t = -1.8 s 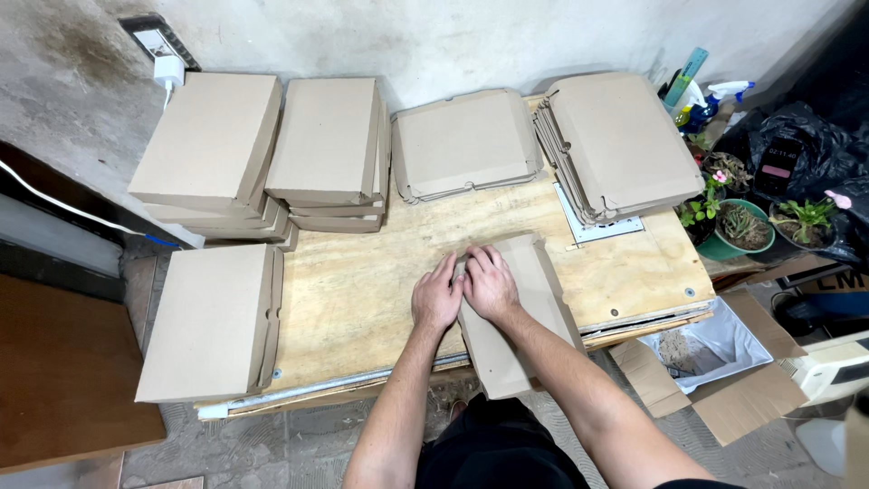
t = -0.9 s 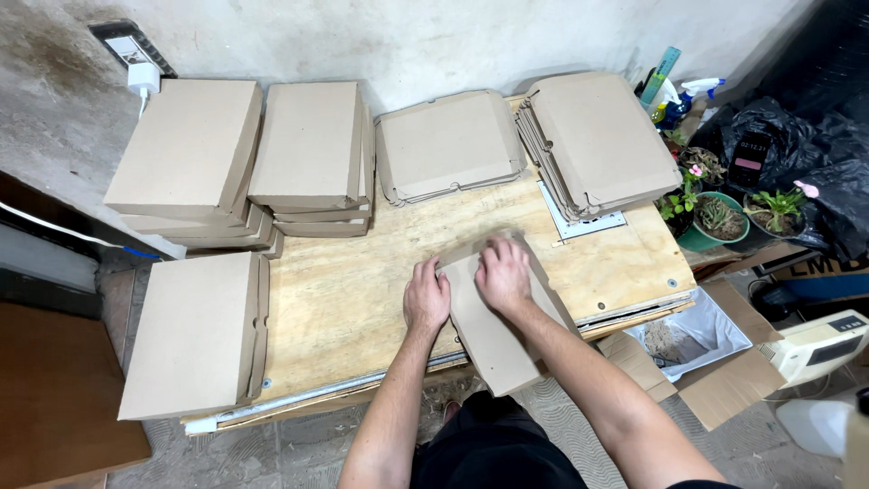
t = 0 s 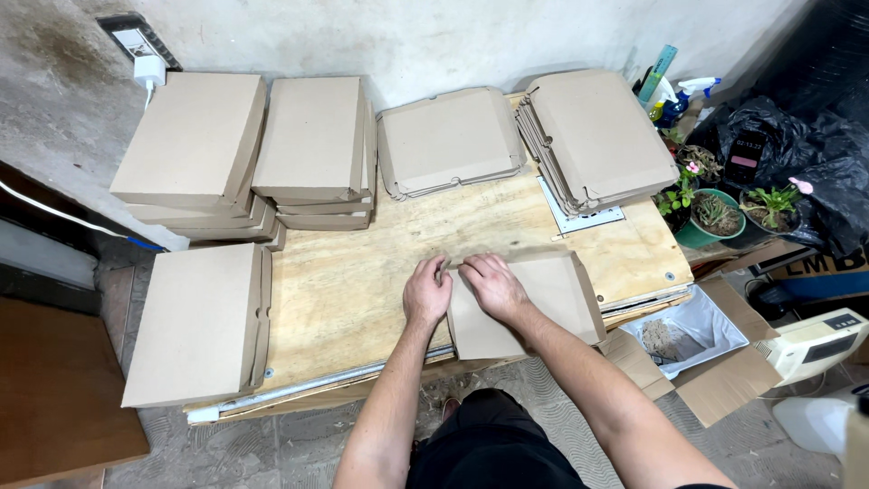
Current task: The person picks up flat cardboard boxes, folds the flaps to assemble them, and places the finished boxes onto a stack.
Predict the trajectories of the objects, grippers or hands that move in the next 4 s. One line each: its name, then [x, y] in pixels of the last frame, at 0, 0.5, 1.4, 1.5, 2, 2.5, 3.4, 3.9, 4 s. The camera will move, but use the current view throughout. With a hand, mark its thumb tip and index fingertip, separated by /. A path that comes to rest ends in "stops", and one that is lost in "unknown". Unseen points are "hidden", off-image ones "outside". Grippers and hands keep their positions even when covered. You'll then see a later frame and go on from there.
brown cardboard box tray: [524, 304] [524, 301] [523, 301] [524, 303] [500, 279] [491, 277] [480, 252] stops
left hand: [449, 271]/[444, 258] [446, 274]/[448, 264] [451, 275]/[449, 260] [449, 273]/[450, 259] [438, 265]/[429, 253] [422, 257]/[418, 245] [543, 225]/[541, 217] [590, 179]/[565, 173] [598, 177]/[570, 171]
right hand: [468, 277]/[462, 271] [468, 278]/[461, 268] [476, 280]/[470, 257] [477, 279]/[471, 256] [550, 254]/[562, 231] [568, 267]/[577, 248] [592, 242]/[588, 232] [671, 189]/[675, 184] [676, 178]/[684, 173]

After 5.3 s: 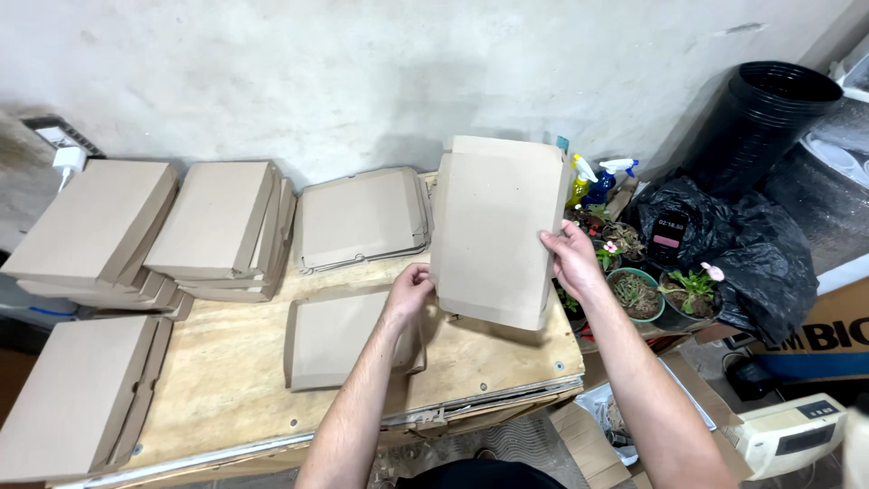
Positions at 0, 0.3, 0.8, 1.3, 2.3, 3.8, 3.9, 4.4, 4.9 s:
brown cardboard box tray: [348, 337] [348, 337] [342, 334] [342, 306] stops
brown cardboard box lid: [498, 232] [473, 240] [427, 268] [377, 300] [415, 370] [400, 410] stops
left hand: [432, 284]/[435, 270] [395, 330]/[393, 313] [330, 390]/[333, 385] [334, 351]/[329, 348] [327, 372]/[325, 350] [311, 392]/[308, 373] [312, 390]/[311, 371] stops
right hand: [540, 231]/[544, 217] [507, 240]/[516, 226] [445, 284]/[456, 267] [396, 349]/[400, 336] [371, 453]/[369, 395] [316, 406]/[322, 374] [316, 406]/[322, 374] [316, 406]/[322, 374] [318, 405]/[328, 370]

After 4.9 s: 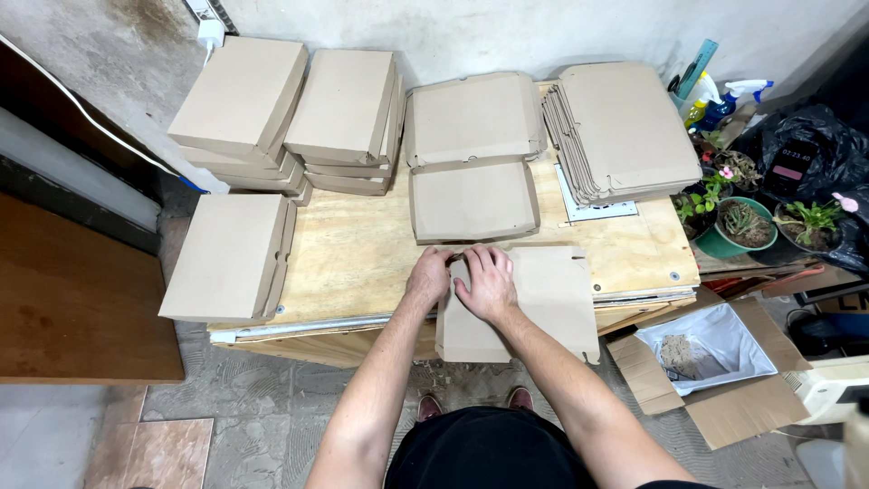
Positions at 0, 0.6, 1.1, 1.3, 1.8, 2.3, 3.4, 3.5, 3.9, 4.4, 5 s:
brown cardboard box lid: [517, 302] [520, 301] [532, 298] [531, 296] [524, 304] [531, 323] [516, 327] [517, 328] [519, 326] [518, 327] [523, 312]
left hand: [449, 268]/[453, 254] [456, 265]/[456, 248] [471, 259]/[463, 251] [472, 259]/[466, 253] [481, 264]/[484, 259] [489, 268]/[486, 262] [459, 258]/[462, 256] [459, 256]/[463, 255] [465, 256]/[469, 256] [470, 257]/[473, 253] [463, 263]/[462, 258]
right hand: [456, 281]/[465, 251] [495, 266]/[496, 249] [591, 266]/[607, 255] [585, 268]/[599, 254] [570, 263]/[578, 240] [537, 252]/[531, 250] [478, 259]/[476, 260] [478, 259]/[477, 260] [481, 260]/[476, 254] [484, 264]/[477, 254] [552, 255]/[557, 238]

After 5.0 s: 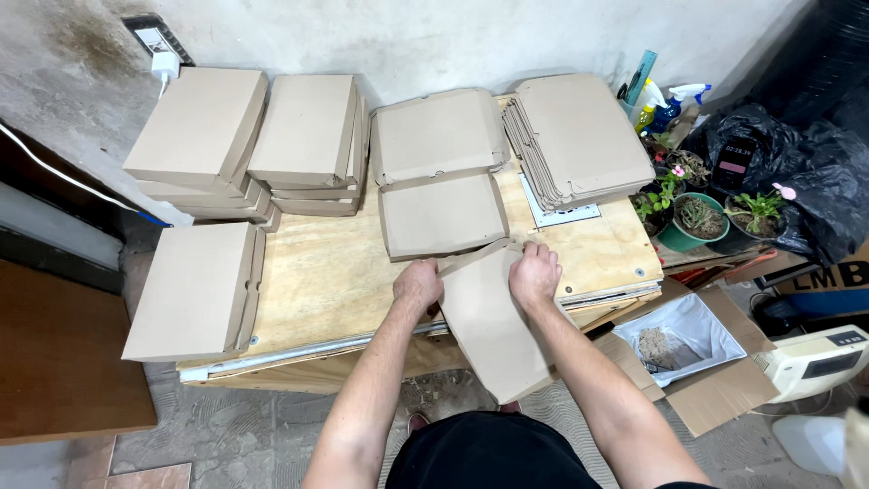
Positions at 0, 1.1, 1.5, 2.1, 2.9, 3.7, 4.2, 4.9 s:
brown cardboard box lid: [500, 321] [517, 317] [516, 320] [495, 305] [497, 339] [489, 341] [483, 321] [451, 181]
left hand: [437, 278]/[436, 273] [443, 275]/[448, 275] [451, 274]/[455, 269] [432, 280]/[432, 277] [455, 269]/[452, 259] [452, 271]/[459, 269] [456, 267]/[448, 261] [383, 192]/[381, 191]
right hand: [523, 262]/[527, 245] [467, 277]/[463, 273] [469, 276]/[463, 269] [526, 256]/[526, 238] [484, 267]/[485, 265] [471, 271]/[471, 267] [481, 251]/[471, 241] [525, 154]/[521, 116]

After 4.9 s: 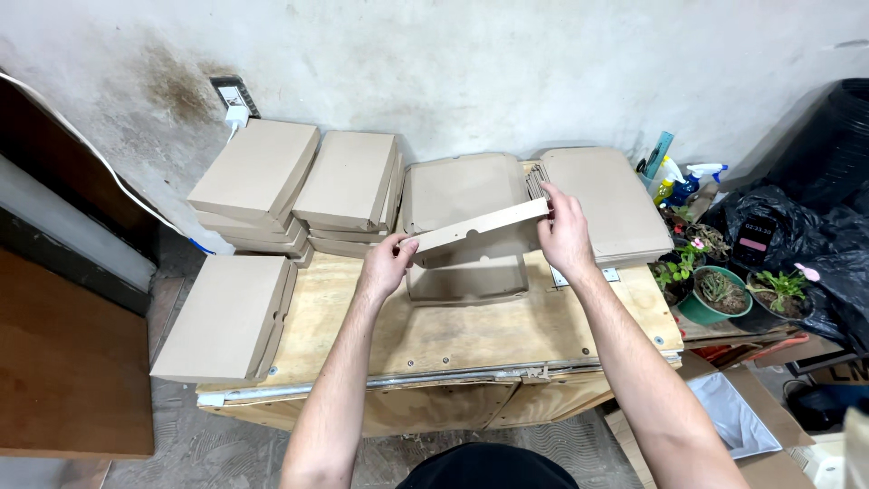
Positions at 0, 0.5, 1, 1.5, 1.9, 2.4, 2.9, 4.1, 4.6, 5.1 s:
brown cardboard box lid: [478, 236] [472, 242] [473, 251] [472, 254] [473, 257] [472, 258] [472, 259] [465, 258] stops
left hand: [415, 242]/[413, 240] [412, 237]/[408, 233] [425, 269]/[416, 260] [425, 280]/[415, 268] [431, 291]/[421, 277] [434, 295]/[423, 281] [434, 298]/[419, 289] [517, 282]/[526, 271] [515, 288]/[524, 276] [508, 294]/[507, 273]
right hand: [548, 217]/[546, 184] [524, 232]/[526, 209] [524, 258]/[530, 235] [507, 279]/[522, 245] [514, 271]/[527, 249] [525, 268]/[538, 260] [522, 277]/[534, 267] [522, 293]/[525, 285] stops

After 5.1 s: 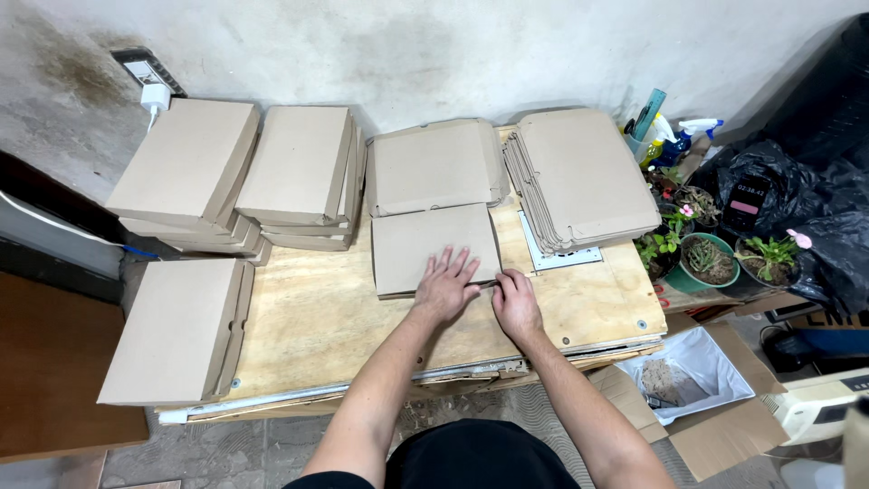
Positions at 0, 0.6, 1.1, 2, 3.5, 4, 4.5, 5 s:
brown cardboard box tray: hidden hidden [456, 257] [450, 300] hidden hidden hidden hidden
brown cardboard box lid: [434, 249] [436, 249] [456, 254] [450, 300] [365, 323] [204, 345] [164, 323] [166, 313]
left hand: [483, 288]/[482, 263] [396, 286]/[371, 260] [383, 277]/[386, 262] [441, 311]/[437, 282] [286, 301]/[285, 303] [102, 391]/[108, 388] [109, 369]/[106, 362] [111, 355]/[109, 346]
right hand: [497, 286]/[497, 275] [497, 279]/[505, 266] [545, 252]/[528, 251] [444, 315]/[441, 285] [405, 277]/[409, 247] [262, 302]/[275, 284] [191, 323]/[212, 282] [186, 324]/[222, 289]

